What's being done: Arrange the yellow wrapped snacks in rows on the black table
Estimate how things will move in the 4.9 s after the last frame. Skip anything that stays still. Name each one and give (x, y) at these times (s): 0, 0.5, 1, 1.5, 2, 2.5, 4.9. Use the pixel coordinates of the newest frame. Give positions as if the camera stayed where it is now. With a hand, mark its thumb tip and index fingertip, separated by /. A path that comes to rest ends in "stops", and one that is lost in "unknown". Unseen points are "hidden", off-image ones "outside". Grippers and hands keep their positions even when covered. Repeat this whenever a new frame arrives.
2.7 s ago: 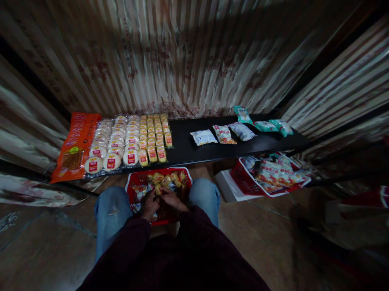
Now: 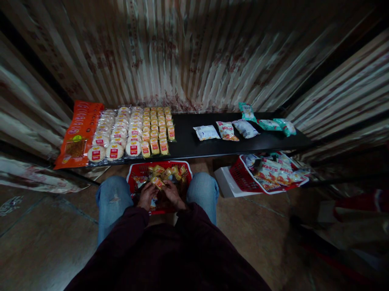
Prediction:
yellow wrapped snack with red label: (159, 184) (158, 183) (160, 183) (160, 182) (159, 183) (156, 186) (176, 177)
right hand: (162, 186)/(162, 184) (162, 186)/(162, 187) (163, 184)/(165, 184) (164, 183)/(165, 183) (165, 182)/(163, 183) (164, 181)/(161, 181) (179, 177)/(179, 175)

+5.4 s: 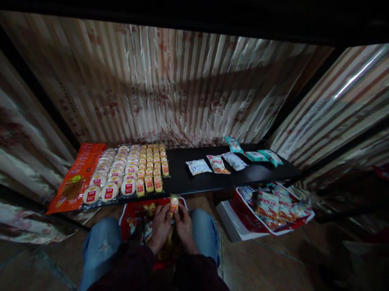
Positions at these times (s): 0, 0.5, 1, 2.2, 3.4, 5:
yellow wrapped snack with red label: (174, 205) (175, 192) (173, 181) (167, 175) (166, 170) (166, 174)
left hand: (168, 213)/(172, 204) (169, 203)/(172, 193) (170, 196)/(173, 186) (173, 185)/(173, 180) (173, 180)/(169, 175) (153, 252)/(161, 245)
right hand: (176, 211)/(176, 204) (177, 200)/(177, 191) (176, 189)/(176, 181) (171, 181)/(169, 174) (172, 167)/(171, 164) (157, 236)/(155, 239)

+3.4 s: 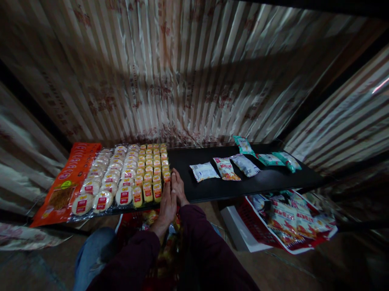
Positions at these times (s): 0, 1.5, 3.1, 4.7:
left hand: (174, 190)/(170, 182) (150, 271)/(160, 261) (161, 232)/(154, 225) unknown
right hand: (174, 173)/(172, 169) (155, 251)/(153, 254) unknown

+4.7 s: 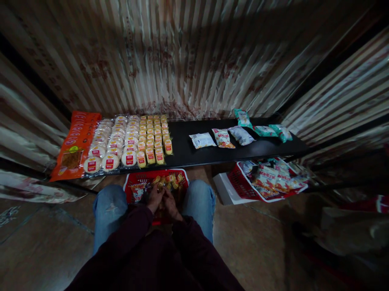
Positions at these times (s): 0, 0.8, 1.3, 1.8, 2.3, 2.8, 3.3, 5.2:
yellow wrapped snack with red label: (161, 186) (158, 196) (153, 197) (155, 194) (153, 194) (152, 195) (152, 196) (157, 195)
right hand: (161, 195)/(160, 188) (166, 192)/(165, 190) (156, 199)/(158, 197) stops

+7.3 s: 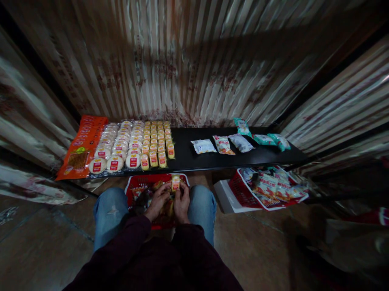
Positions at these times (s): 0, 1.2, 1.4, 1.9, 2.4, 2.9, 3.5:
yellow wrapped snack with red label: (176, 184) (175, 156) (173, 155) (173, 156) (172, 154) (171, 154) (174, 160)
left hand: (170, 195)/(172, 185) (174, 168)/(175, 161) (173, 168)/(175, 161) (173, 168)/(176, 162) (173, 172)/(174, 160) (172, 172)/(174, 161) (170, 176)/(175, 167)
right hand: (179, 189)/(180, 184) (177, 161)/(180, 155) (176, 160)/(178, 154) (175, 161)/(174, 156) (180, 149)/(178, 147) (176, 147)/(175, 144) (180, 150)/(180, 148)

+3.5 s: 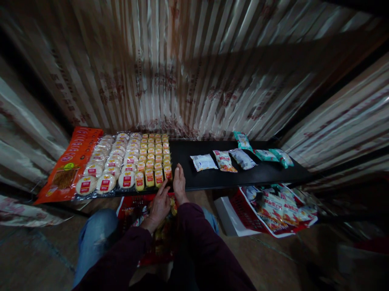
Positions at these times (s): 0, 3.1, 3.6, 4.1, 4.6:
left hand: (167, 198)/(172, 187) (148, 227)/(149, 224) (152, 232)/(152, 229) (148, 229)/(150, 228) (150, 230)/(149, 223)
right hand: (179, 168)/(178, 164) (154, 227)/(152, 226) (151, 227)/(152, 220) unknown

